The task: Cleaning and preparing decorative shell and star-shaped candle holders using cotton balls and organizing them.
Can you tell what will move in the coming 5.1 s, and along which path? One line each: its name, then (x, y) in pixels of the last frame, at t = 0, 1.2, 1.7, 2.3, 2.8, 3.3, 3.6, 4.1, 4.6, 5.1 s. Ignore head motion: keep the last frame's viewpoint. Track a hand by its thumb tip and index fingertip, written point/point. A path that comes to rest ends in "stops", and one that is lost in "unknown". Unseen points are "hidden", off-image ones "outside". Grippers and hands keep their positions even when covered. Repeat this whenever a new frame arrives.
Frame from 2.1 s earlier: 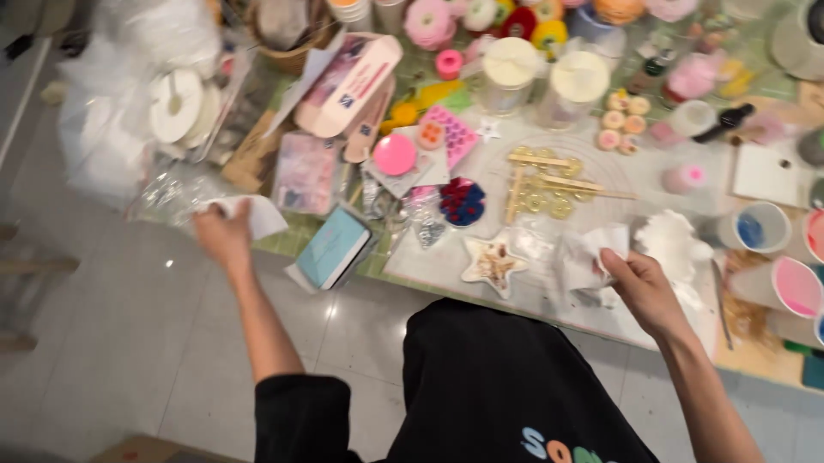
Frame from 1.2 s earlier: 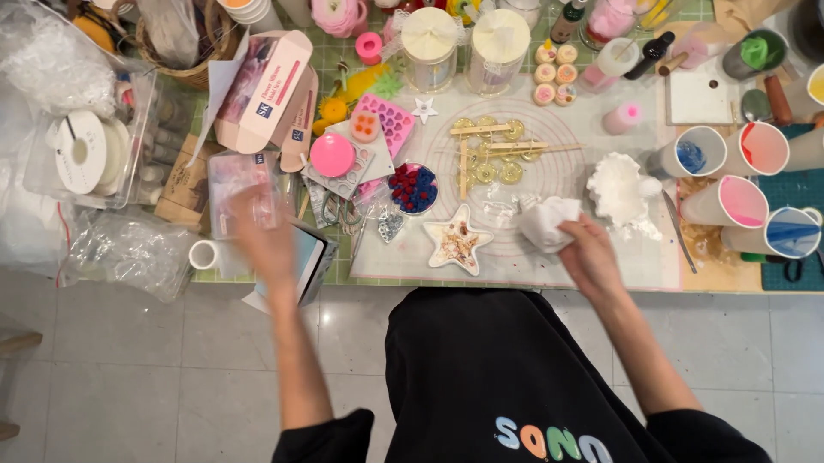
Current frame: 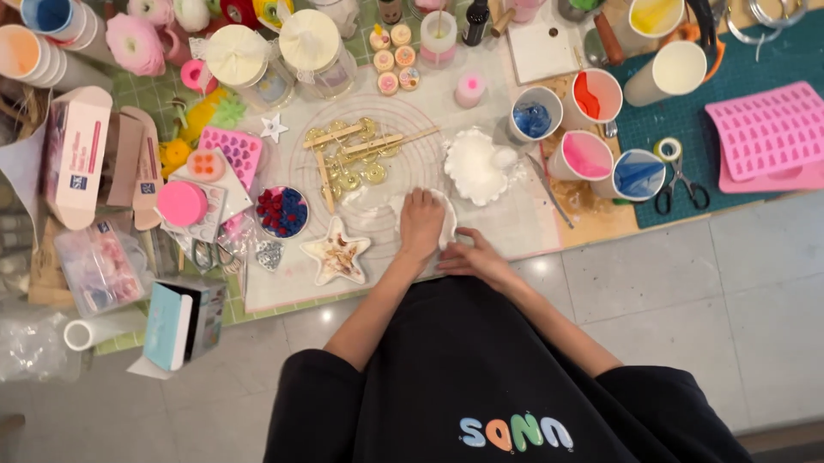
white tissue wipe: (435, 201) (452, 236) (473, 251) (525, 310) (525, 308) (524, 306) (537, 302) (560, 296) (567, 292) (566, 292)
white conch shell dish: (435, 219) (418, 232) (477, 213) (565, 243) (561, 252) (593, 233) (595, 230) (616, 239) (618, 235) (615, 229)
left hand: (432, 213)/(433, 207) (444, 256)/(450, 228) (476, 265)/(469, 244) (521, 317)/(530, 309) (519, 309)/(526, 303) (521, 305)/(525, 302) (542, 294)/(546, 289) (550, 299)/(560, 291) (553, 297)/(563, 294) (557, 296)/(562, 295)
right hand: (454, 245)/(454, 232) (462, 246)/(451, 240) (491, 261)/(490, 229) (528, 320)/(561, 283) (541, 316)/(550, 276) (556, 304)/(584, 266) (550, 303)/(596, 265) (565, 310)/(613, 271) (568, 306)/(615, 268) (570, 304)/(617, 260)

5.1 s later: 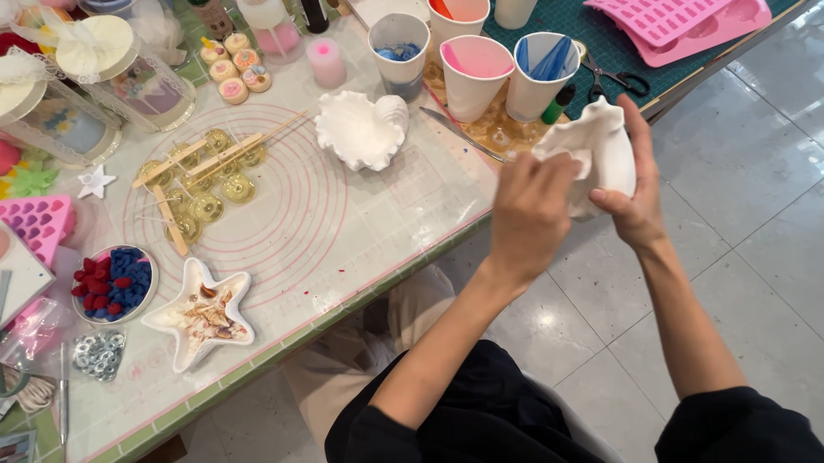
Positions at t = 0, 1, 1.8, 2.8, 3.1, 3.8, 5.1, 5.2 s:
white tissue wipe: (578, 163) hidden (532, 146) (544, 177) (519, 164) (487, 199) (464, 207) (474, 228)
white conch shell dish: (592, 157) (566, 177) (530, 232) (537, 242) (515, 237) (523, 212) (548, 187) (522, 190)
left hand: (568, 184)/(575, 170) (525, 227)/(543, 211) (507, 168)/(517, 155) (522, 200)/(533, 191) (500, 184)/(511, 165) (506, 212)/(509, 196) (465, 213)/(464, 202) (487, 232)/(483, 223)
right hand: (594, 194)/(625, 106) (583, 190)/(580, 147) (546, 233)/(527, 200) (540, 240)/(526, 208) (523, 240)/(510, 202) (546, 197)/(518, 196) (569, 193)/(573, 148) (544, 196)/(557, 147)

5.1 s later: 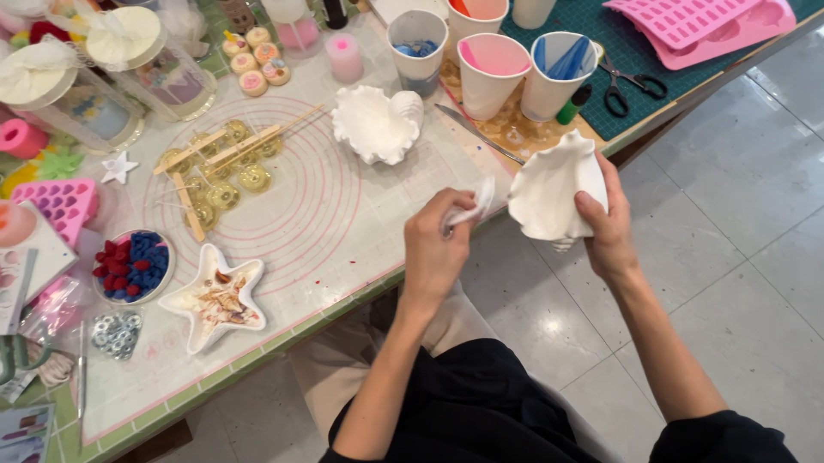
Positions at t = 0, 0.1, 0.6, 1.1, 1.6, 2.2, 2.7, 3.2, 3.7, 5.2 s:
white tissue wipe: (472, 206) (481, 227) (427, 248) (270, 274) (244, 310) (250, 281) (243, 300) (341, 206) hidden hidden
white conch shell dish: (558, 189) (533, 190) (465, 212) (394, 216) (317, 227) (309, 220) stops
white ruffled scallop shell dish: (376, 123) (376, 123) (376, 123) (376, 123) (376, 123) (376, 123) (379, 124) (395, 138) (525, 142) (601, 174)
left hand: (473, 213)/(472, 201) (494, 232)/(491, 223) (443, 240)/(441, 228) (283, 270)/(271, 265) (256, 306)/(237, 306) (260, 288)/(217, 272) (254, 300)/(222, 285) (343, 209)/(324, 190) (527, 178)/(526, 177) (573, 236)/(583, 223)
right hand: (578, 196)/(583, 150) (553, 198)/(567, 149) (473, 235)/(502, 161) (401, 205)/(396, 183) (300, 213)/(307, 204) (427, 109)/(425, 97) (389, 119)/(418, 108) (409, 131)/(419, 90) (546, 155)/(572, 111) (607, 180)/(649, 132)

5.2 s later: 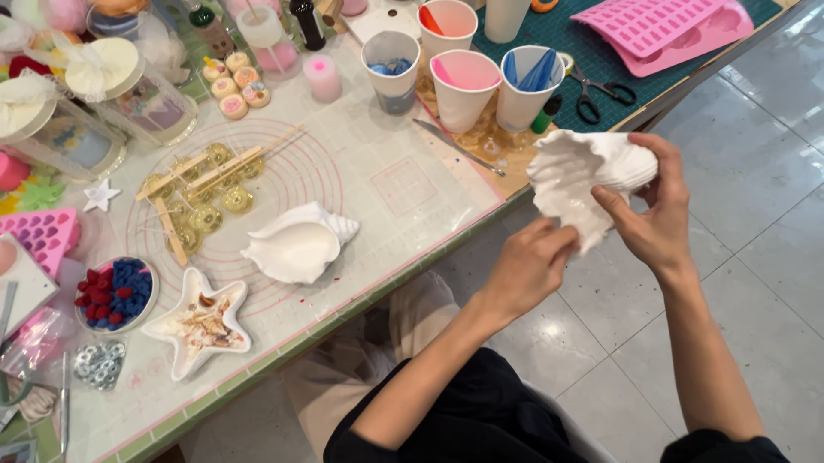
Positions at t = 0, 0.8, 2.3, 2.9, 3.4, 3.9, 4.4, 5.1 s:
white tissue wipe: hidden hidden (495, 147) (526, 205) (505, 207) (484, 210) (462, 212) (443, 197)
white ruffled scallop shell dish: (587, 183) (559, 200) (553, 221) (557, 218) (514, 198) (544, 191) (539, 196) (522, 227)
left hand: (564, 245)/(572, 231) (542, 217)/(547, 209) (498, 165)/(494, 166) (532, 222)/(535, 216) (524, 224)/(532, 215) (515, 220)/(519, 201) (459, 223)/(462, 212) (440, 211)/(445, 202)
right hand: (594, 187)/(632, 139) (565, 205)/(588, 160) (573, 213)/(583, 180) (573, 209)/(580, 174) (538, 206)/(548, 164) (558, 187)/(583, 143) (567, 183)/(572, 151) (540, 211)/(535, 169)

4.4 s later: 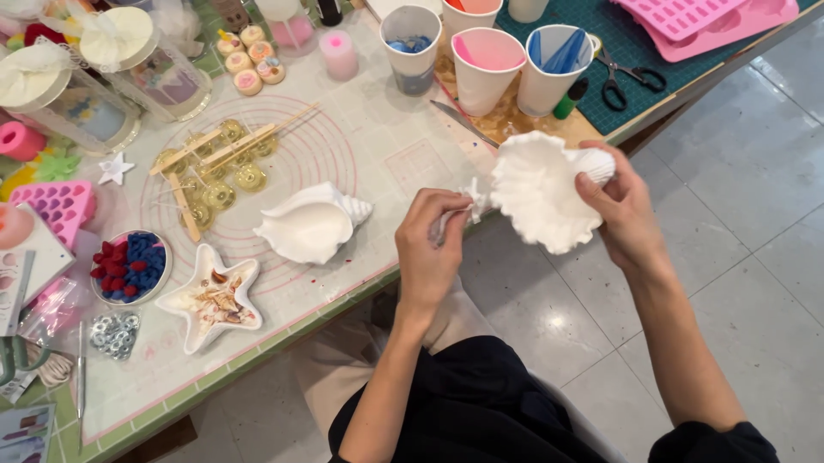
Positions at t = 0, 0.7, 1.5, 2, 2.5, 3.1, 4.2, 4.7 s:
white tissue wipe: (469, 203) (450, 187) (283, 300) (106, 399) (177, 367) (202, 369) (157, 401) (219, 367)
white ruffled scallop shell dish: (548, 189) (532, 219) (407, 143) (382, 123) stops
star-shaped dish with small shells: (211, 298) (211, 298) (211, 298) (211, 298) (211, 298) (211, 298) (229, 290) (237, 293)
left hand: (464, 214)/(468, 203) (446, 201)/(452, 192) (297, 281)/(285, 276) (109, 374)/(102, 365) (186, 347)/(178, 349) (195, 344)/(207, 346) (109, 394)/(165, 395) (223, 330)/(237, 343)
right hand: (578, 177)/(585, 143) (549, 205)/(546, 161) (416, 133)/(403, 100) (379, 108)/(368, 96) (363, 157)/(353, 152) (299, 289)/(289, 291) (254, 261)/(225, 285) (252, 267)/(238, 287)

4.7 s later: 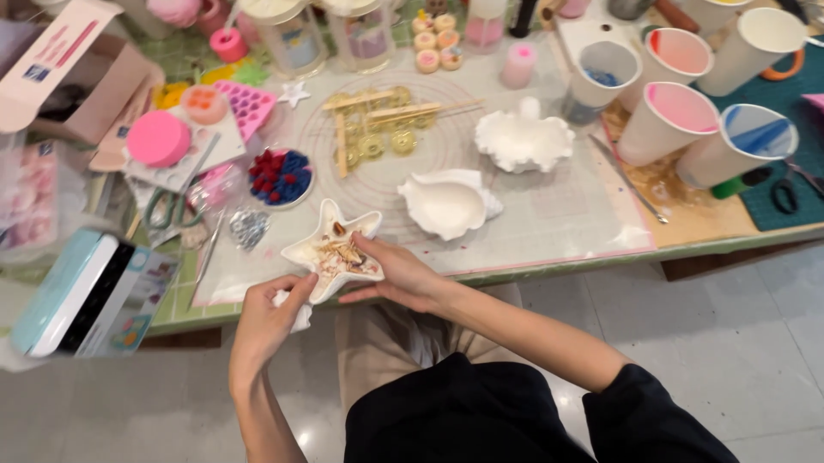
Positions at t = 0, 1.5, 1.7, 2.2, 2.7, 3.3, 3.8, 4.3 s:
white tissue wipe: (296, 311) hidden hidden (721, 200) hidden hidden hidden hidden
star-shaped dish with small shells: (335, 252) (318, 208) (318, 208) (318, 208) hidden hidden hidden hidden
left hand: (313, 280)/(317, 296) (624, 178)/(679, 151) (691, 212)/(733, 208) (713, 223)/(736, 202) outside outside outside outside
right hand: (359, 235)/(335, 247) (733, 43)/(611, 41) outside/(809, 64) outside outside outside outside outside

